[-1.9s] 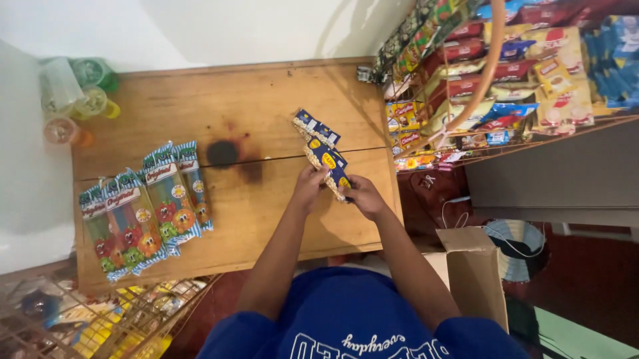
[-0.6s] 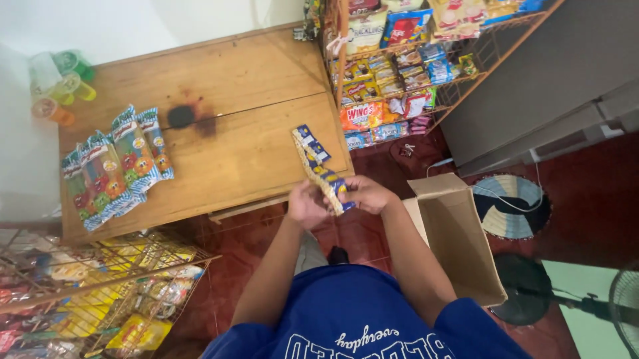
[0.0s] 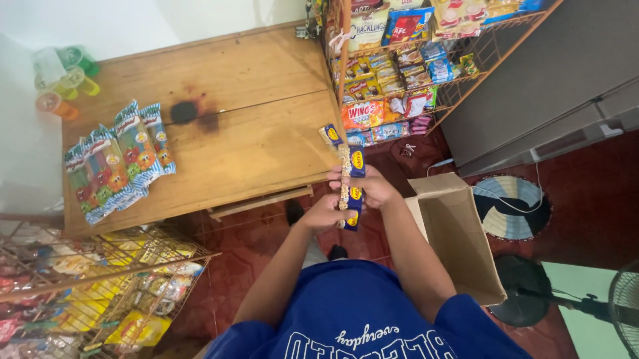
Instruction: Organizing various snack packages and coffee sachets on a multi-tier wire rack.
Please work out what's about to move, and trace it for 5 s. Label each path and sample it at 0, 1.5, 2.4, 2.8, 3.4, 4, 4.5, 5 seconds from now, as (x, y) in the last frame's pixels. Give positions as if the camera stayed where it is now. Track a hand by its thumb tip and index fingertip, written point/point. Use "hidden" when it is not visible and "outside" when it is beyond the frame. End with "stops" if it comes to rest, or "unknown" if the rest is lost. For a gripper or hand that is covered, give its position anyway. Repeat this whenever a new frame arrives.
blue and yellow peanut sachet strip: (351, 177) (358, 164) (360, 162) (356, 163) (358, 161) (365, 161) (350, 160) (360, 155)
left hand: (355, 214)/(361, 203) (359, 180)/(352, 154) (363, 182)/(355, 163) (353, 177)/(357, 169) (352, 188)/(354, 177) (348, 192)/(354, 198) (331, 180)/(337, 188) (340, 187)/(335, 189)
right hand: (347, 177)/(336, 167) (364, 138)/(361, 144) (374, 132)/(374, 136) (380, 121)/(373, 120) (368, 126)/(381, 120) (385, 123)/(401, 112) (380, 125)/(385, 115) (384, 117)/(388, 110)

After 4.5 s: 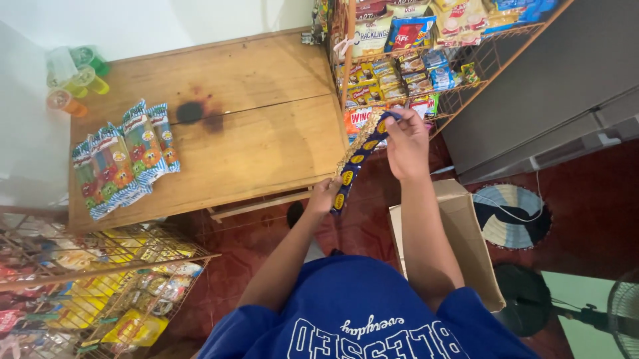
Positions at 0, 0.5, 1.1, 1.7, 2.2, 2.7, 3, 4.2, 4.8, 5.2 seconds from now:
blue and yellow peanut sachet strip: (359, 157) (369, 155) (336, 129) (323, 82) (331, 59) outside outside outside outside outside
left hand: (339, 177)/(344, 186) (348, 184)/(343, 187) (314, 147)/(313, 144) (291, 61)/(293, 61) (284, 14)/(299, 22) outside outside outside outside outside
right hand: (390, 121)/(395, 111) (395, 113)/(398, 106) (340, 75)/(343, 68) (303, 24)/(308, 18) (295, 0)/outside outside outside outside outside outside

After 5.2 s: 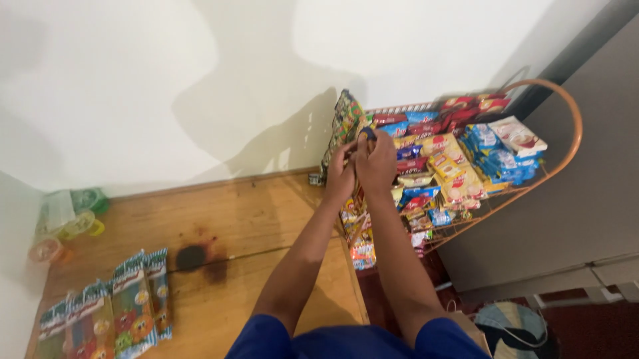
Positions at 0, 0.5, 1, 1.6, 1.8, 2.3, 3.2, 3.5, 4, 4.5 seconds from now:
blue and yellow peanut sachet strip: (363, 140) (363, 130) (361, 129) (348, 161) stops
striped Ice Pop pack: (134, 305) (134, 305) (134, 305) (134, 305) (134, 305) (134, 305) (102, 310) (111, 290) (246, 273) (397, 303)
left hand: (355, 153)/(358, 142) (354, 144)/(359, 130) (363, 147)/(358, 133) (274, 227)/(269, 220) (218, 279)/(214, 275) (106, 346)/(91, 342) (104, 328)/(95, 330) (108, 309)/(117, 305) (237, 295)/(236, 288) (382, 322)/(364, 297)
right hand: (363, 135)/(372, 131) (365, 130)/(373, 125) (358, 136)/(370, 124) (305, 211)/(309, 197) (256, 242)/(256, 234) (169, 309)/(172, 305) (116, 318)/(119, 307) (126, 307)/(130, 289) (252, 304)/(255, 272) (399, 305)/(387, 297)

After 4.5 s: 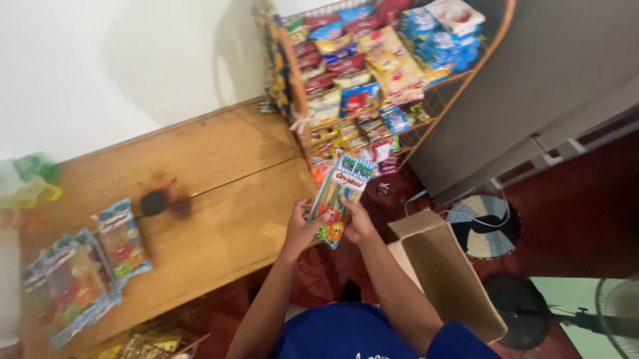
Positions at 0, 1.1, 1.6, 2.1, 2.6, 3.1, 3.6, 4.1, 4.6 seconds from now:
striped Ice Pop pack: (339, 197) (387, 204) (375, 188) (395, 183) (398, 147) (372, 133) (364, 138) (354, 127) (347, 119)
left hand: (327, 215)/(312, 199) (360, 203)/(356, 193) (345, 191)/(343, 186) (363, 183)/(353, 176) (369, 159)/(366, 158) (348, 147)/(335, 147) (348, 135)/(328, 129) (336, 121)/(319, 118) (327, 111)/(316, 108)
right hand: (341, 198)/(332, 195) (395, 202)/(377, 195) (383, 184)/(368, 177) (401, 183)/(392, 174) (403, 146)/(392, 144) (381, 134)/(378, 130) (371, 123)/(370, 122) (354, 106)/(350, 102) (349, 98)/(351, 92)

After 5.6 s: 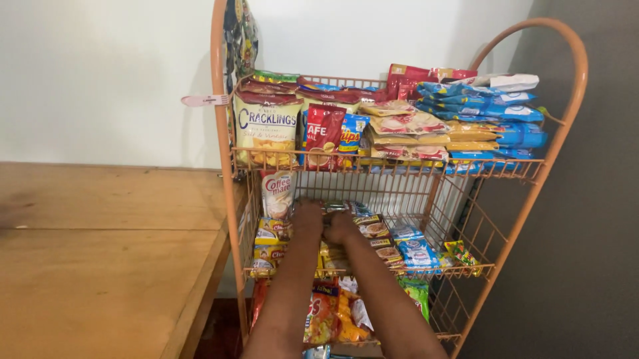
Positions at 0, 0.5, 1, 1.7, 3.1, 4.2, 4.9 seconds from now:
striped Ice Pop pack: (337, 209) (336, 203) (325, 224) (325, 224) hidden hidden hidden
left hand: (317, 208)/(316, 206) (320, 214)/(318, 211) (316, 217)/(310, 205) (301, 250)/(297, 239) outside unknown
right hand: (320, 233)/(320, 225) (326, 224)/(324, 219) (313, 212)/(318, 205) (314, 261)/(314, 255) outside unknown

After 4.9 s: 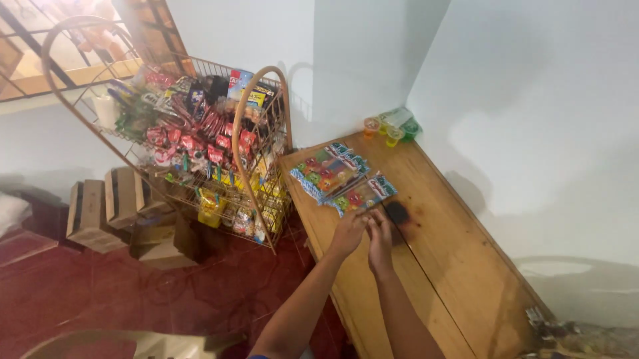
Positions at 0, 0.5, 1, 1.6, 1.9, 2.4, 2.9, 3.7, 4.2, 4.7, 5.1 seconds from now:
striped Ice Pop pack: (362, 195) (364, 182) (364, 178) (360, 190) (364, 192) (393, 199) (429, 241) (523, 346) outside outside outside
left hand: (365, 218)/(364, 211) (340, 198)/(341, 192) (343, 197)/(337, 184) (349, 202)/(342, 198) (358, 196)/(355, 205) (388, 198)/(394, 201) (422, 242)/(424, 239) (503, 344)/(513, 328) outside outside outside
right hand: (373, 219)/(372, 208) (359, 191)/(359, 193) (355, 189)/(356, 193) (355, 195)/(354, 199) (362, 196)/(364, 195) (390, 209)/(397, 204) (426, 251)/(436, 242) (516, 356)/(536, 343) outside outside outside

